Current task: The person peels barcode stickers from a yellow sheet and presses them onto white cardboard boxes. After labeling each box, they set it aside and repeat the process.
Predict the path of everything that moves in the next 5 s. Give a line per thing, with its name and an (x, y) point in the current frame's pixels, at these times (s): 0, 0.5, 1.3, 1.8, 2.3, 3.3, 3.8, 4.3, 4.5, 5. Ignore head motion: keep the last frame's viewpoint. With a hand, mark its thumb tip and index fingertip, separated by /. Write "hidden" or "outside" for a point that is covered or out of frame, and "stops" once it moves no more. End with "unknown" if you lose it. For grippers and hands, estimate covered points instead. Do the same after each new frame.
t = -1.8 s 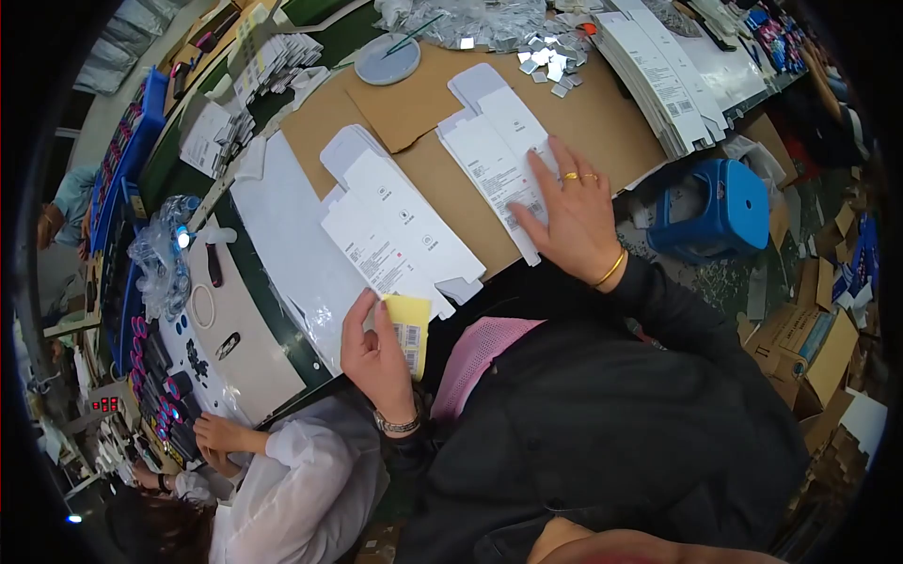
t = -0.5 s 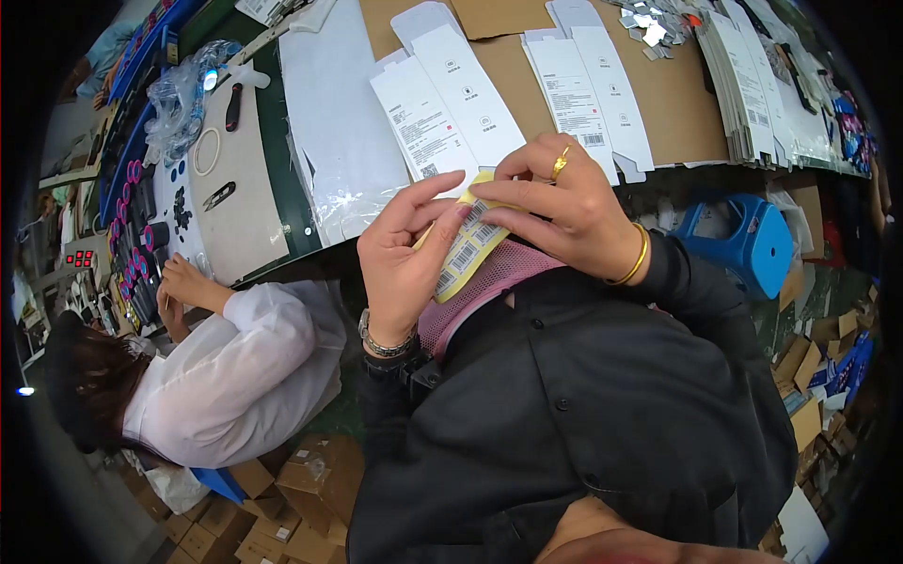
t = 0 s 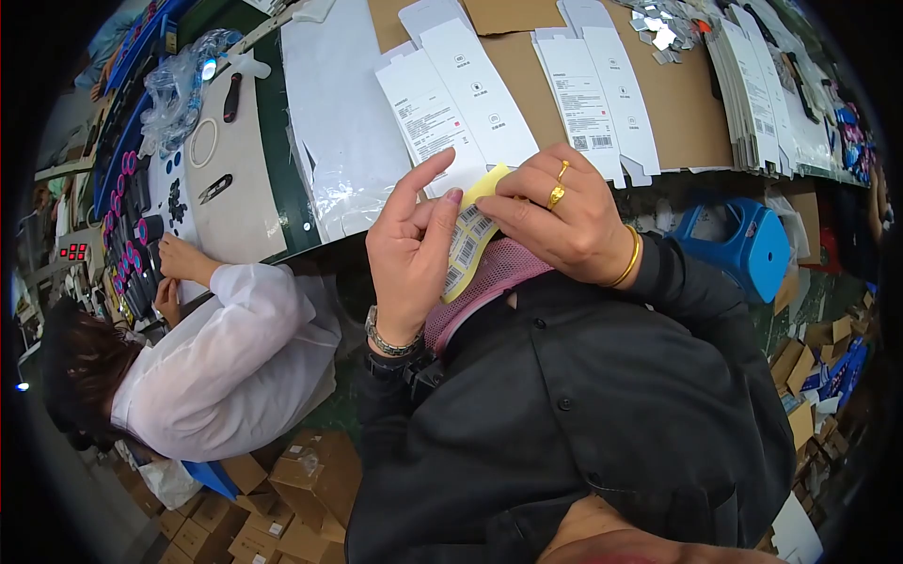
yellow sticker sheet: (470, 234) (448, 233) (459, 236) (459, 236) (459, 236) hidden (460, 240) (462, 242) (453, 230) (463, 230)
small barcode sticker: (477, 217) (486, 154) (457, 160) (457, 163) (457, 162) (459, 161) (457, 161) (461, 158) stops
left hand: (457, 200)/(450, 156) (437, 205)/(436, 211) (458, 203)/(445, 196) (459, 202)/(444, 188) (459, 201)/(444, 188) unknown
right hand: (507, 219)/(492, 200) (507, 159)/(510, 142) (471, 154)/(477, 145) (471, 156)/(478, 148) (471, 155)/(477, 147) (473, 153)/(477, 145) (468, 158)/(466, 128) (472, 142)/(473, 102) (516, 135)/(522, 101) (520, 153)/(524, 111)

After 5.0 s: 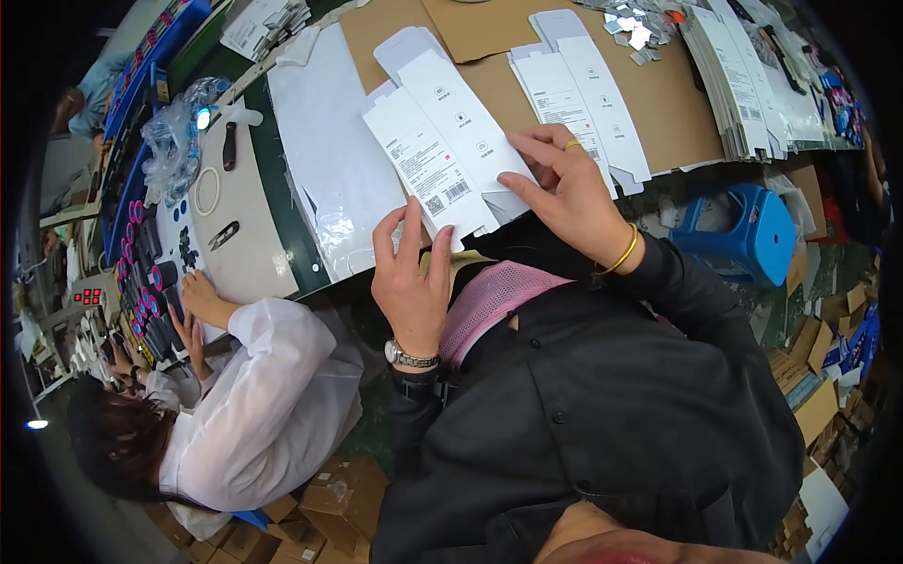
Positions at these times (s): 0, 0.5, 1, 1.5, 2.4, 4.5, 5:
flat white cardboard box: (440, 141) (478, 106) (591, 102) stops
small barcode sticker: (456, 190) (498, 172) (551, 159) (597, 151) stops
small barcode sticker: hidden (461, 258) (486, 263) (483, 266) (466, 259) (454, 194) (455, 195)
left hand: (447, 231)/(416, 198) (420, 237)/(399, 205) (443, 233)/(419, 192) (461, 247)/(423, 190) (444, 233)/(404, 187) (457, 235)/(448, 218) (455, 233)/(447, 218)
right hand: (509, 180)/(508, 138) (563, 171)/(561, 125) (585, 186)/(587, 144) (507, 249)/(490, 228) (501, 254)/(480, 245) (465, 183)/(467, 175) (465, 183)/(467, 177)

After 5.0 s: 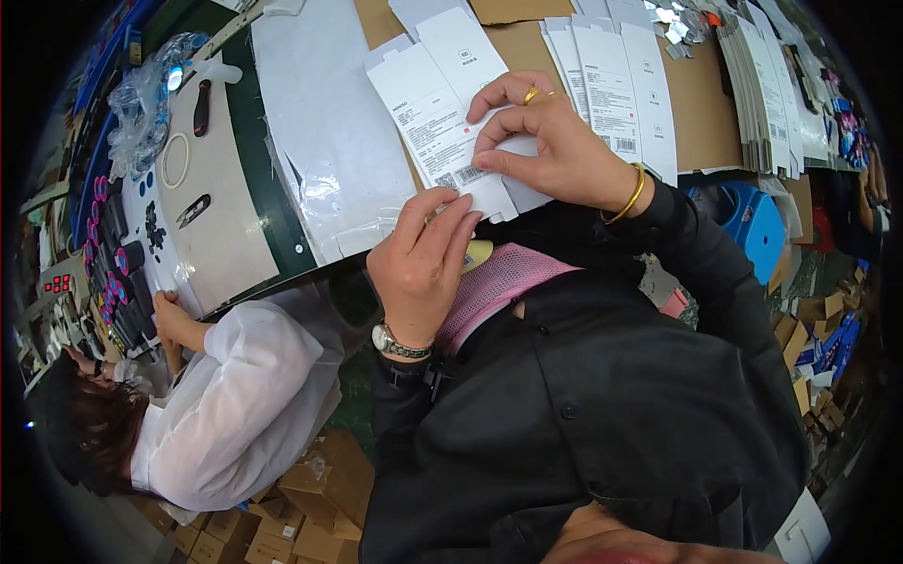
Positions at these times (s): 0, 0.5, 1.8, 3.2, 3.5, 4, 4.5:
yellow sticker sheet: (477, 254) (476, 253) hidden (458, 265) (461, 274) (569, 299) (525, 250)
flat white cardboard box: (447, 110) (447, 110) (447, 110) (479, 87) (623, 93) stops
small barcode sticker: (471, 173) hidden (467, 173) (497, 164) (623, 145) stops

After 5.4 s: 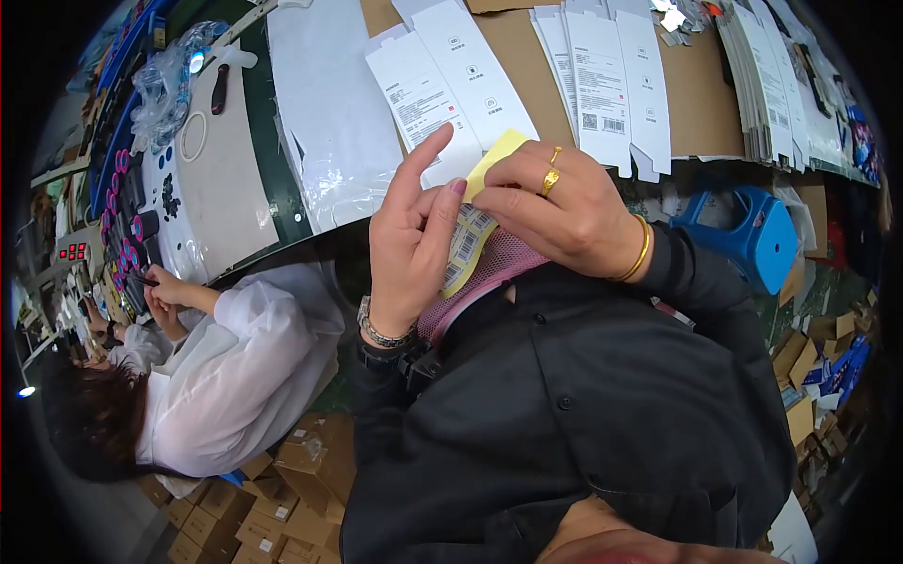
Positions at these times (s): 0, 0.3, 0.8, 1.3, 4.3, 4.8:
yellow sticker sheet: (474, 216) (467, 232) (480, 225) (479, 195) hidden (483, 196)
small barcode sticker: (476, 217) (475, 168) (452, 143) (452, 146) hidden (452, 147)
left hand: (456, 191)/(439, 132) (448, 206)/(449, 200) (463, 235)/(445, 238) (454, 202)/(446, 188) unknown
right hand: (497, 212)/(488, 199) (499, 185)/(496, 167) (467, 139)/(469, 127) (471, 140)/(473, 133) unknown

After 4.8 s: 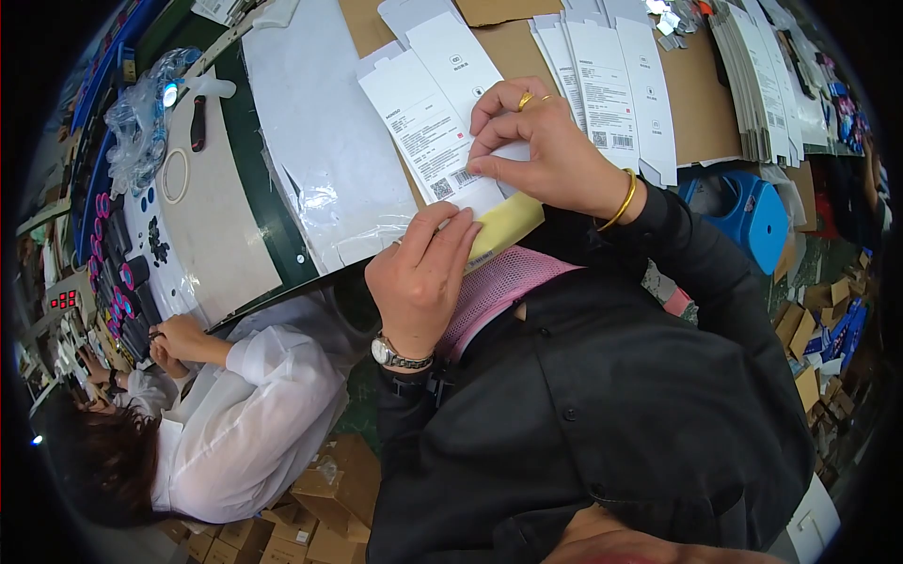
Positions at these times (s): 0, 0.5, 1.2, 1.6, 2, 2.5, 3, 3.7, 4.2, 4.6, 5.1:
yellow sticker sheet: (501, 228) (502, 228) (503, 228) (501, 230) (499, 232) (492, 238) (499, 238) (494, 247) (508, 262) (542, 265) (507, 269)
flat white cardboard box: (439, 116) (439, 116) (439, 116) (439, 116) (439, 116) (439, 116) (439, 116) (453, 112) (624, 87) (606, 77) (606, 77)
small barcode sticker: (464, 178) (464, 177) (464, 176) (463, 176) (463, 176) (462, 173) (465, 175) (472, 174) (623, 137) stops
small barcode sticker: hidden hidden hidden hidden hidden hidden hidden (485, 270) (500, 280) (532, 282) (517, 268)
right hand: (480, 168)/(482, 157) (480, 168)/(481, 156) (480, 168)/(481, 158) (479, 165)/(482, 159) (480, 166)/(484, 159) (463, 175)/(477, 146) (493, 150)/(488, 104) (543, 157)/(534, 134) (681, 148)/(689, 126) (581, 224)/(569, 174) (548, 256)/(538, 241)

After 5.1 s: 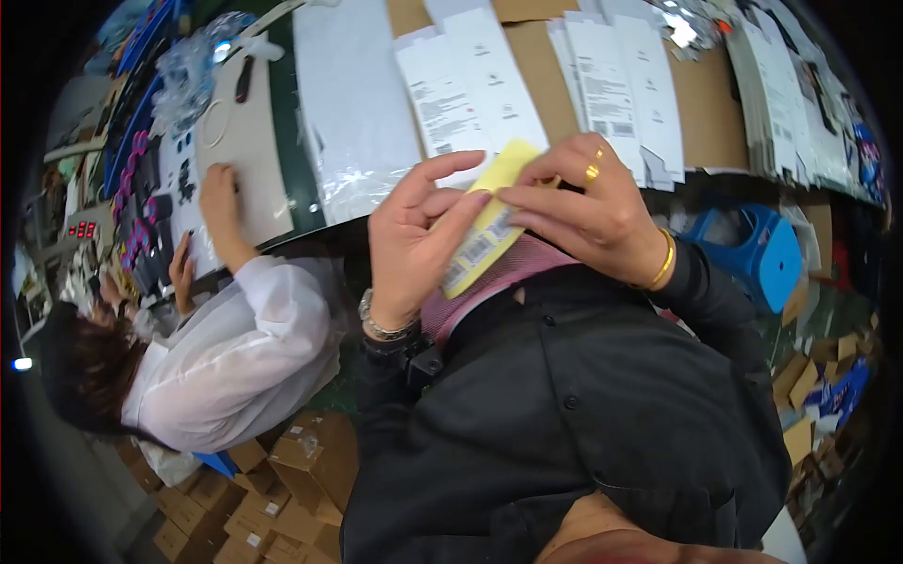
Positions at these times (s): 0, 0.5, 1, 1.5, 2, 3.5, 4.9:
yellow sticker sheet: (490, 221) (473, 210) (466, 242) (361, 282) (379, 268) (464, 209) (466, 212)
small barcode sticker: (501, 224) (481, 216) (500, 179) (544, 118) (526, 116) (467, 147) (468, 147)
left hand: (480, 198)/(475, 158) (467, 193)/(459, 156) (453, 207)/(452, 198) (348, 243)/(344, 249) (367, 236)/(366, 234) (462, 192)/(458, 174) (463, 189)/(460, 172)
right hand: (531, 216)/(517, 193) (510, 212)/(490, 202) (520, 181)/(517, 163) (561, 119)/(551, 110) (543, 115)/(532, 105) (481, 142)/(484, 133) (480, 140)/(484, 132)

